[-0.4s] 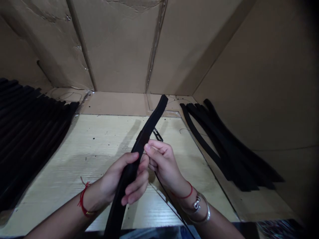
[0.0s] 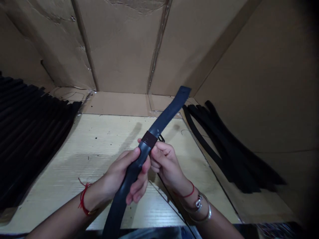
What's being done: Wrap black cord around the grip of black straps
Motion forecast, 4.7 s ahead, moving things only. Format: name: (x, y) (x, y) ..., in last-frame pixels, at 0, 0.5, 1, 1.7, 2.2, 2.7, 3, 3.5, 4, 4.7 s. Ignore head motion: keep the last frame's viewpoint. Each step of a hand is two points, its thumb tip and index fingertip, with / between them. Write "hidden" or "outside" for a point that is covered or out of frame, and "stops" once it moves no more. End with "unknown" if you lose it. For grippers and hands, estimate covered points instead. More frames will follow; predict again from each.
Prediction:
left hand: (140, 147)/(147, 172) (150, 149)/(144, 171) (141, 143)/(133, 169) (143, 146)/(153, 165) (149, 151)/(152, 167) (147, 155)/(139, 172) (142, 147)/(143, 168) (144, 142)/(144, 162) (140, 143)/(146, 163) (137, 141)/(136, 166)
right hand: (151, 146)/(144, 150) (146, 147)/(142, 146) (148, 148)/(147, 150) (152, 141)/(150, 148) (150, 146)/(143, 147) (145, 146)/(145, 155) (144, 147)/(144, 153) (147, 143)/(150, 152) (150, 145)/(139, 141) (145, 147)/(144, 149)

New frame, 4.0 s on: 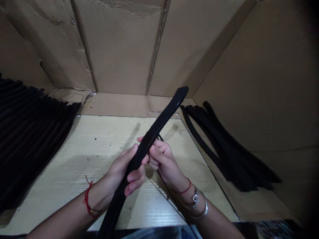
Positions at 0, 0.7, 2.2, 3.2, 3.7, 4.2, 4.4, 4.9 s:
left hand: (139, 143)/(146, 163) (136, 141)/(136, 166) (143, 146)/(143, 173) (145, 143)/(146, 159) (141, 147)/(152, 171) (147, 162)/(140, 168) (142, 155)/(143, 172) (141, 145)/(146, 168)
right hand: (149, 145)/(139, 141) (144, 146)/(143, 149) (145, 147)/(137, 150) (146, 143)/(145, 146) (151, 147)/(143, 143) (145, 146)/(144, 146) (146, 146)/(149, 151) (145, 145)/(147, 152)

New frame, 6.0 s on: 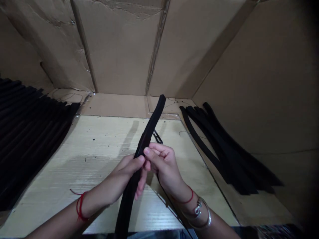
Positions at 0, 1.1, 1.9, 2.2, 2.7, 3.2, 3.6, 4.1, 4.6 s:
curved black strap: (139, 155) (134, 155) (136, 158) (135, 160) (136, 159) (134, 157) (139, 147) (154, 73) (110, 53)
thin black cord: (167, 196) (165, 193) (164, 191) (165, 193) (167, 195) (166, 193) (186, 197) hidden hidden
left hand: (146, 154)/(147, 168) (138, 148)/(141, 163) (140, 145)/(139, 168) (135, 145)/(135, 170) (137, 148)/(135, 168) (138, 141)/(141, 161) (142, 124)/(149, 151) (170, 67)/(159, 103) (118, 42)/(125, 87)
right hand: (143, 147)/(145, 158) (143, 147)/(138, 152) (140, 151)/(135, 150) (141, 152)/(140, 159) (143, 149)/(147, 164) (143, 145)/(142, 157) (150, 129)/(143, 133) (154, 69)/(146, 79) unknown

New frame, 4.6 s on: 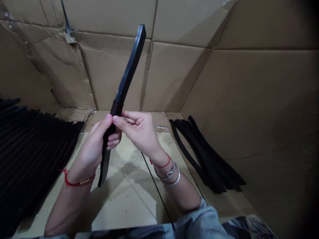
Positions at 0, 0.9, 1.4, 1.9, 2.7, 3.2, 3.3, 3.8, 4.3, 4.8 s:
curved black strap: (114, 118) (121, 123) (108, 115) (93, 106) (126, 125) (137, 130) (138, 126) (141, 124) (141, 129) (142, 122)
thin black cord: (155, 184) (157, 170) (162, 177) (170, 187) (133, 159) (144, 161) (146, 162) (151, 164) (152, 165) (156, 168)
right hand: (109, 115)/(110, 117) outside unknown

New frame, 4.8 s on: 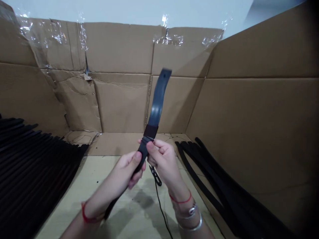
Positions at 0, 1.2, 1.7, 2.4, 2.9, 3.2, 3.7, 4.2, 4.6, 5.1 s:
curved black strap: (144, 147) (147, 145) (148, 154) (149, 147) (146, 156) (146, 154) (144, 146) (144, 153) (147, 146) (146, 153)
thin black cord: (160, 204) (168, 203) (167, 204) (171, 199) (171, 203) (172, 204) (163, 204) (163, 208) (166, 207) (166, 205)
left hand: (143, 150)/(142, 168) (147, 158)/(140, 167) (145, 156)/(147, 175) (146, 154)/(142, 166) (147, 158)/(148, 178) (145, 154)/(145, 180) (147, 160)/(136, 165) (141, 151)/(144, 173) (145, 157)/(140, 168) (144, 155)/(144, 175)
right hand: (145, 142)/(140, 147) (148, 145)/(144, 148) (146, 142)/(148, 152) (150, 141)/(146, 143) (141, 148)/(142, 155) (144, 153)/(139, 154) (144, 146)/(138, 142) (144, 147)/(135, 145) (148, 145)/(143, 145) (143, 145)/(142, 150)

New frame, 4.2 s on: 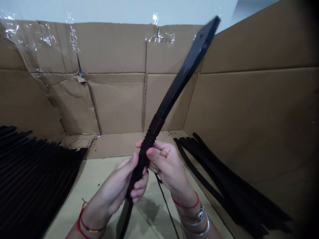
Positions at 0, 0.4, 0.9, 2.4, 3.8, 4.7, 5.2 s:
curved black strap: (144, 151) (146, 144) (145, 151) (145, 151) (164, 150) (169, 150) (147, 159)
thin black cord: (166, 204) (169, 203) (168, 201) (167, 201) (183, 202) (180, 198) (161, 199)
left hand: (141, 150)/(145, 171) (145, 156)/(141, 166) (144, 153)/(145, 173) (142, 152)/(149, 169) (160, 164)/(156, 178) (160, 170)/(159, 180) (137, 158)/(155, 185)
right hand: (143, 146)/(134, 144) (147, 143)/(142, 143) (142, 143)/(142, 148) (141, 147)/(135, 146) (167, 136)/(161, 140) (179, 137)/(172, 143) (150, 146)/(145, 155)

